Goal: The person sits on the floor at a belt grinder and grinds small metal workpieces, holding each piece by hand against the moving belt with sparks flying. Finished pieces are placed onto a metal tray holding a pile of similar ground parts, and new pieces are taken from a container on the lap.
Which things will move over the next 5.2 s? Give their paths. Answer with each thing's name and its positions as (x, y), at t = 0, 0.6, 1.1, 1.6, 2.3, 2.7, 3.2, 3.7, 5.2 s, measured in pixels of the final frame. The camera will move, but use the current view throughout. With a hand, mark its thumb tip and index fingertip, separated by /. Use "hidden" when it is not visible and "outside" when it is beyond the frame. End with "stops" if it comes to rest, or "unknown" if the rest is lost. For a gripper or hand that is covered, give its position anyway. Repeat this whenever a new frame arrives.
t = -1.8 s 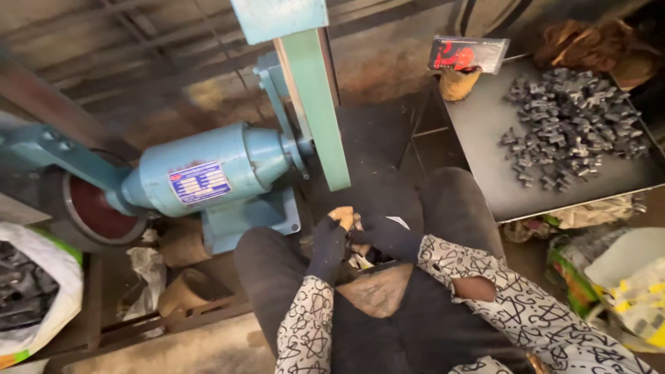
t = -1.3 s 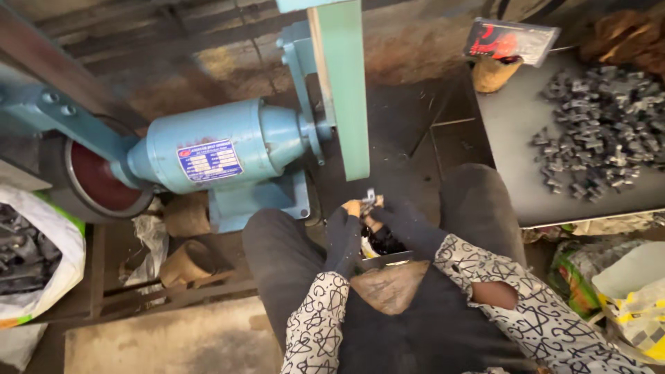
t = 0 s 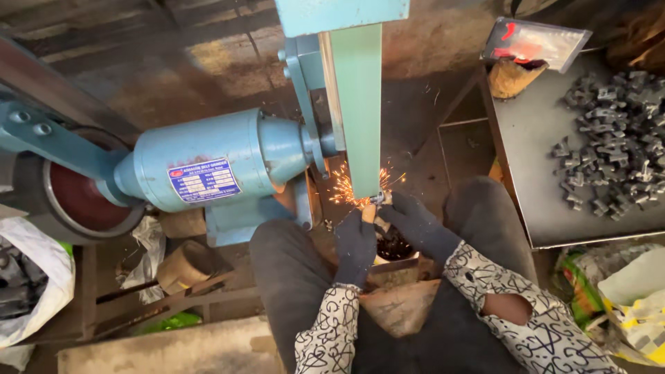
small cross-shaped metal workpiece: (380, 198) (375, 214) (372, 203) (381, 204) (375, 199) (383, 197) hidden hidden hidden
left hand: (371, 209)/(371, 217) (367, 217)/(371, 207) (363, 206)/(368, 201) (370, 208)/(376, 204) (367, 205)/(371, 201) (371, 205)/(372, 203) (394, 240)/(383, 230) (397, 245)/(387, 233) (363, 209)/(372, 205)
right hand: (382, 211)/(377, 208) (376, 227)/(371, 225) (382, 208)/(385, 210) (394, 212)/(392, 202) (380, 203)/(378, 207) (389, 196)/(386, 198) (482, 163)/(489, 145) (546, 145)/(549, 130) (373, 215)/(374, 218)

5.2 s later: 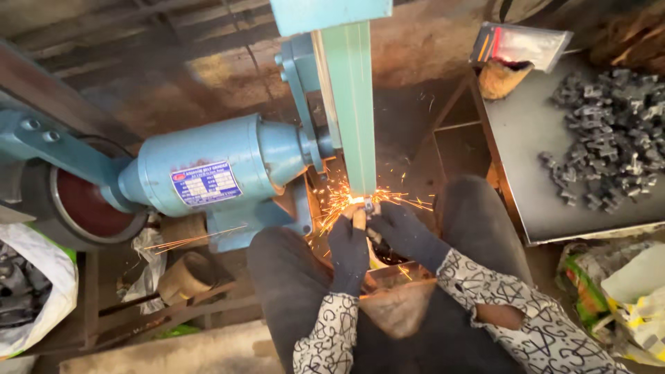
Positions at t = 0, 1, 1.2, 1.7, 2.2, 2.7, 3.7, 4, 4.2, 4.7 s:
small cross-shaped metal workpiece: (367, 206) (378, 203) (373, 210) (378, 202) (385, 212) (374, 198) hidden hidden hidden hidden
small cross-shaped metal workpiece: (548, 161) (548, 161) (548, 161) (548, 161) (548, 161) (548, 161) (418, 215) (376, 232) (377, 229) (367, 204)
left hand: (362, 210)/(370, 206) (374, 214)/(374, 208) (368, 215)/(371, 205) (367, 208)/(371, 203) (372, 215)/(371, 210) (365, 204)/(372, 205) (400, 231)/(398, 226) (348, 218)/(357, 209) (358, 219)/(365, 209) (360, 213)/(364, 207)
right hand: (372, 217)/(373, 220) (386, 214)/(383, 204) (379, 221)/(367, 217) (384, 210)/(386, 208) (396, 221)/(391, 195) (376, 200)/(378, 201) (480, 159)/(485, 151) (369, 239)/(366, 239) (361, 241)/(358, 246) (368, 218)/(366, 219)

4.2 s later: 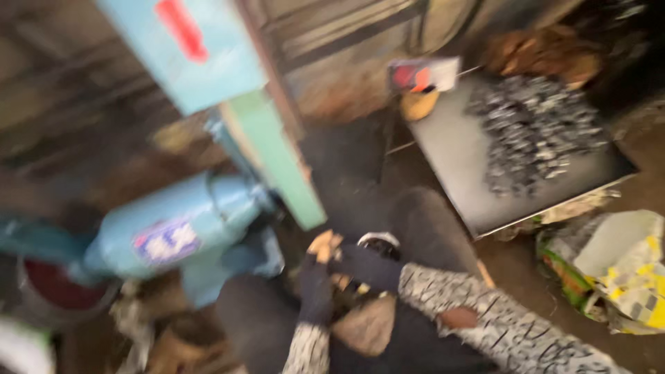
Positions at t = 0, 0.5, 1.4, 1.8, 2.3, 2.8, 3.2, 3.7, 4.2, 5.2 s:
small cross-shaped metal workpiece: (335, 252) (324, 231) (335, 225) (329, 236) (341, 226) (337, 243) (328, 228) (343, 226) hidden hidden
left hand: (322, 247)/(329, 237) (324, 241)/(328, 235) (337, 243)/(337, 245) (326, 241)/(334, 233) (333, 234)/(336, 231) (334, 243)/(330, 237) (323, 236)/(331, 235) (336, 243)/(336, 240) (369, 268)/(358, 260) (361, 265)/(353, 265)
right hand: (330, 268)/(328, 273) (331, 244)/(332, 246) (344, 234)/(339, 231) (340, 243)/(335, 247) (352, 234)/(350, 232) (347, 244)/(345, 240) (336, 226)/(334, 229) (355, 227)/(360, 217) (507, 156)/(524, 156) (497, 93)/(500, 79)

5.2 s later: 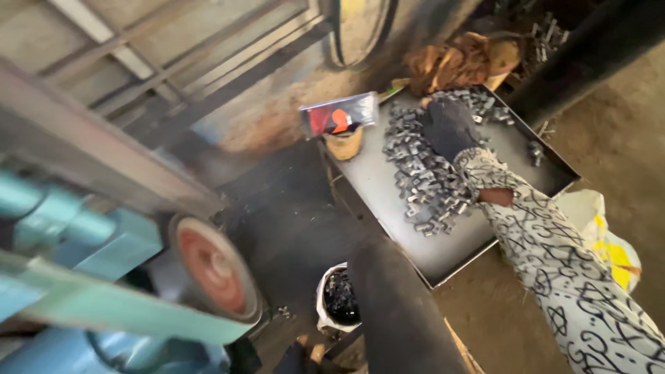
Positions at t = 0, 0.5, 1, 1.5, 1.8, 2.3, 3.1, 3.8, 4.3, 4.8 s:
small cross-shaped metal workpiece: hidden (295, 323) (284, 336) (276, 310) (278, 310) (286, 296) (276, 302) (290, 321) (278, 306) (283, 295)
left hand: (322, 324)/(315, 322) (275, 325)/(289, 308) (272, 333)/(277, 316) (267, 325)/(271, 314) (269, 324)/(273, 311) (281, 315)/(283, 319) (270, 312)/(275, 302) (279, 325)/(280, 314) (276, 316)/(277, 306) (277, 307)/(290, 303)
right hand: (425, 115)/(426, 100) (305, 308)/(303, 301) (285, 352)/(289, 358) (285, 319)/(289, 316) (287, 322)/(288, 316) (288, 306)/(285, 302) (281, 305)/(282, 303) (301, 323)/(291, 298) (282, 308)/(280, 306) (285, 291)/(282, 290)

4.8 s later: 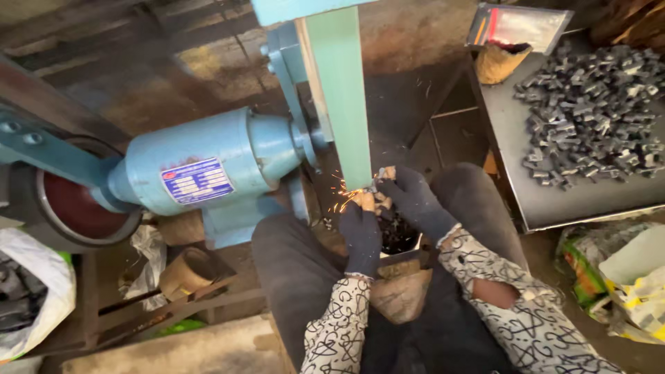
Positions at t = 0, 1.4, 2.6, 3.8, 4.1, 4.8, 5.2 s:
small cross-shaped metal workpiece: hidden (359, 222) (373, 190) (378, 191) (381, 189) (373, 187) (377, 184)
left hand: (368, 195)/(376, 199) (348, 207)/(353, 199) (364, 200)/(367, 203) (364, 196)/(369, 196) (370, 200)/(369, 198) (362, 196)/(367, 194) (369, 196)/(368, 194)
right hand: (382, 184)/(377, 182) (355, 234)/(354, 239) (376, 204)/(371, 201) (382, 196)/(381, 200) (390, 198)/(388, 193) (374, 192)/(370, 193) (381, 186)/(375, 186)

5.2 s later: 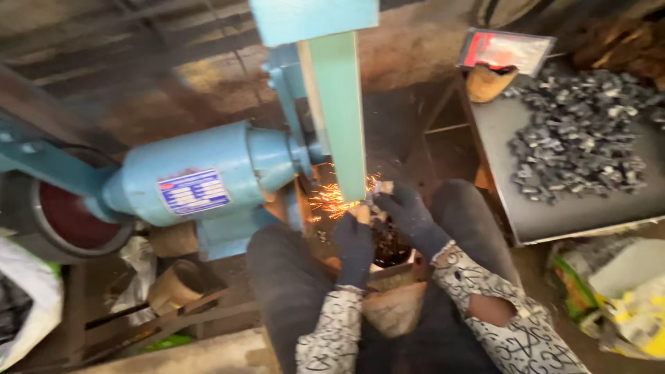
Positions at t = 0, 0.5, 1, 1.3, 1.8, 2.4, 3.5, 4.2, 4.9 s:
small cross-shaped metal workpiece: hidden hidden hidden hidden (362, 232) (360, 208) (365, 214) (377, 203) (368, 208)
left hand: (364, 209)/(362, 207) (393, 249)/(382, 244) (384, 248)/(377, 242) (366, 219)/(377, 213) (357, 223)/(365, 219) (354, 212)/(361, 211) (360, 219)/(365, 212) (367, 207)/(365, 204) (359, 216)/(360, 211)
right hand: (376, 199)/(370, 199) (510, 102)/(547, 60) (497, 130)/(510, 117) (415, 197)/(423, 185) (358, 245)/(355, 251) (362, 221)/(363, 225) (373, 223)/(364, 223) (386, 211)/(380, 207) (374, 212)/(371, 212)

